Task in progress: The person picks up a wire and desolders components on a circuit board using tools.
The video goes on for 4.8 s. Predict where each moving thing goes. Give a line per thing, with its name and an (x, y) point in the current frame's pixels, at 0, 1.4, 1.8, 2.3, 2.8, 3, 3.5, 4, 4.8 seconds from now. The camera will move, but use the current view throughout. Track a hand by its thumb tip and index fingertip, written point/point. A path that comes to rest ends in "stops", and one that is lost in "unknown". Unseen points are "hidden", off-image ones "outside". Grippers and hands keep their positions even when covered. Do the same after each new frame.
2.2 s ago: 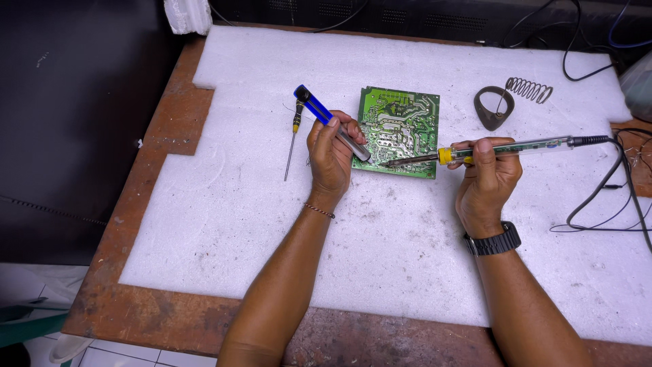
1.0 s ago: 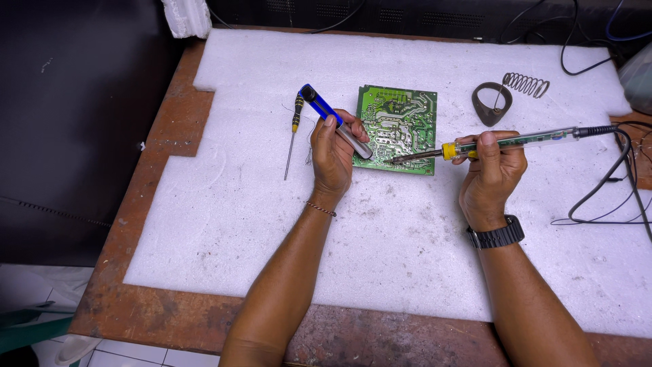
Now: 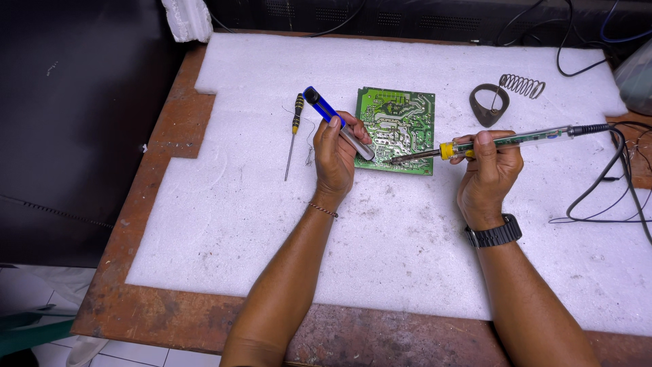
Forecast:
blue and silver desoldering pump: (339, 124) (332, 131) (324, 133) (328, 126) (338, 123) (344, 125) stops
left hand: (334, 118)/(352, 121) (278, 117)/(339, 131) (283, 118)/(326, 137) (301, 115)/(335, 118) (347, 120)/(350, 115) (348, 124)/(357, 118) (353, 122)/(360, 118) stops
right hand: (485, 131)/(479, 139) (485, 132)/(479, 140) (485, 132)/(479, 140) (484, 132)/(478, 139) (484, 132)/(479, 139) (484, 132)/(478, 140) (483, 131)/(477, 139) (483, 131)/(478, 139) (502, 131)/(493, 137)

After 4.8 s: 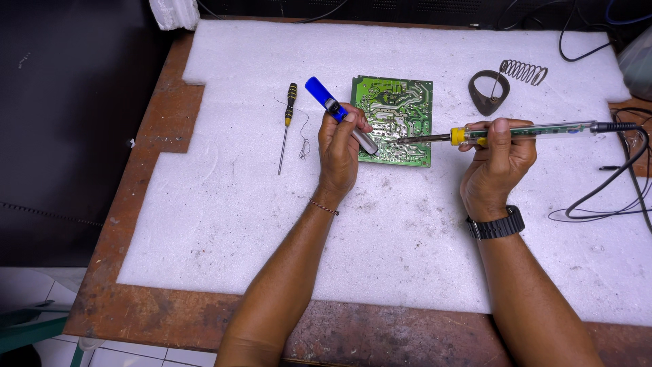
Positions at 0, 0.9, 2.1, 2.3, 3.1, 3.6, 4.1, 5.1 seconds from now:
soldering iron with clear handle and yellow collar: (506, 133) (510, 132) (497, 134) stops
blue and silver desoldering pump: (342, 116) (332, 116) (338, 117) (333, 117) (332, 117) (332, 116) (322, 129) (324, 121)
left hand: (351, 114)/(357, 113) (342, 120)/(342, 110) (352, 122)/(353, 113) (341, 116)/(344, 110) (335, 113)/(341, 109) (338, 114)/(343, 109) (266, 117)/(327, 132) (298, 104)/(328, 100)
right hand: (504, 120)/(493, 126) (506, 120)/(499, 128) (487, 123)/(483, 128) (486, 121)/(479, 129) stops

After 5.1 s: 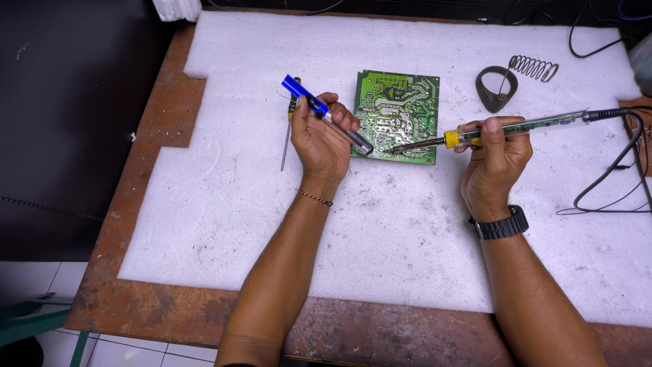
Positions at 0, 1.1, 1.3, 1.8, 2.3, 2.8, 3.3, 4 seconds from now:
left hand: (302, 99)/(333, 95) (330, 105)/(340, 94) (326, 104)/(339, 100) (336, 106)/(332, 101) (353, 120)/(341, 103) stops

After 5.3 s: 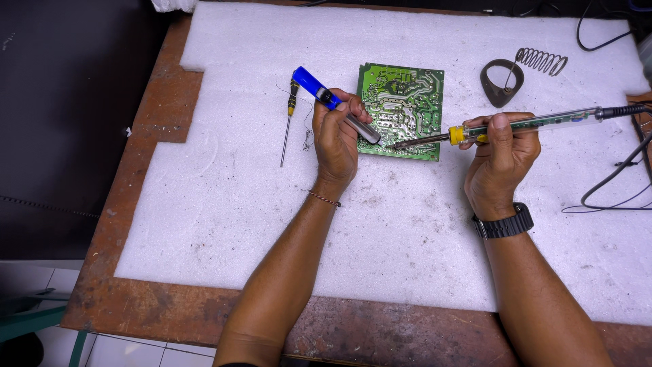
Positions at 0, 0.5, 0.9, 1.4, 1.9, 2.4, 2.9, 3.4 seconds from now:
soldering iron with clear handle and yellow collar: (507, 126) (507, 126) (517, 125) (520, 125) (520, 125) (521, 125) (518, 123) (516, 121)
left hand: (344, 105)/(348, 101) (341, 100)/(349, 102) (349, 103)/(352, 100) (355, 106)/(359, 102) (355, 107)/(358, 101) (358, 106)/(359, 103) (335, 103)/(331, 91) (343, 105)/(337, 96)
right hand: (500, 115)/(497, 122) (500, 115)/(495, 122) (511, 113)/(507, 121) (516, 113)/(511, 120) (518, 113)/(512, 120) (518, 112)/(511, 121) (512, 110)/(506, 116) (510, 109)/(502, 117)

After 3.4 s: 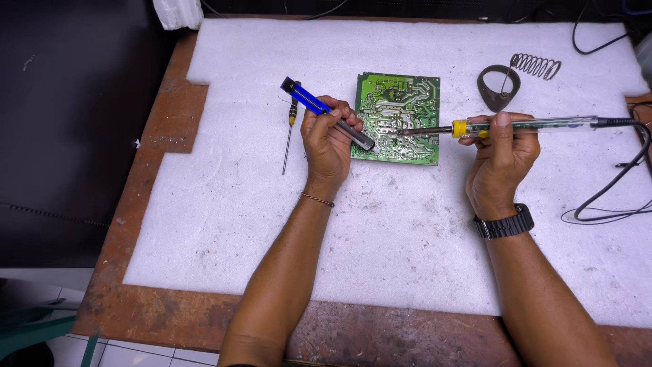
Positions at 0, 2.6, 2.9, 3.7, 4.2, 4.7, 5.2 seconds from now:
blue and silver desoldering pump: (330, 115) (342, 135) (342, 135) (342, 135) (342, 135) (346, 134) (324, 131)
left hand: (340, 113)/(335, 105) outside (326, 123)/(334, 114) (316, 131)/(318, 127) (329, 130)/(328, 127) (335, 168)/(337, 157) (318, 164)/(312, 157)
right hand: (503, 114)/(496, 121) (518, 110)/(505, 120) stops

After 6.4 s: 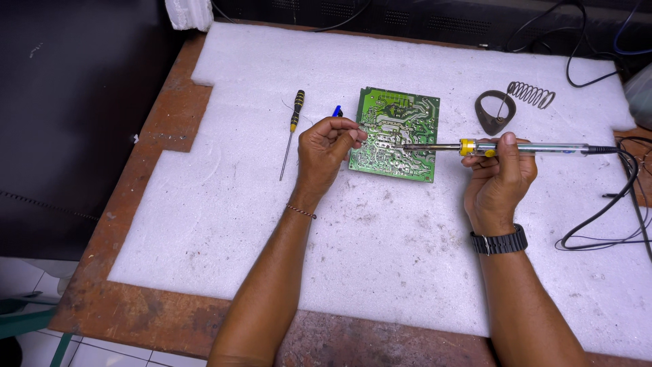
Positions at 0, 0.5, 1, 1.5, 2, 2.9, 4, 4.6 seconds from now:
soldering iron with clear handle and yellow collar: (511, 148) (509, 148) (507, 147) (504, 147) (504, 147) (501, 147) (497, 148) (495, 147)
short thin piece of wire: (365, 127) (371, 133) (375, 138) (375, 142) (377, 144) (374, 142) (374, 148) (370, 145)
left hand: (355, 133)/(359, 128) (366, 140)/(367, 135) (370, 141)/(372, 141) (368, 142)/(366, 145) (369, 144)/(369, 145) (366, 143)/(366, 145) (363, 147)/(362, 152) (360, 144)/(359, 149)
right hand: (507, 134)/(498, 144) (504, 133)/(496, 142) (502, 133)/(493, 144) (497, 133)/(490, 141) (497, 133)/(491, 145) (493, 133)/(487, 143) (488, 135)/(484, 148) (485, 134)/(481, 149)

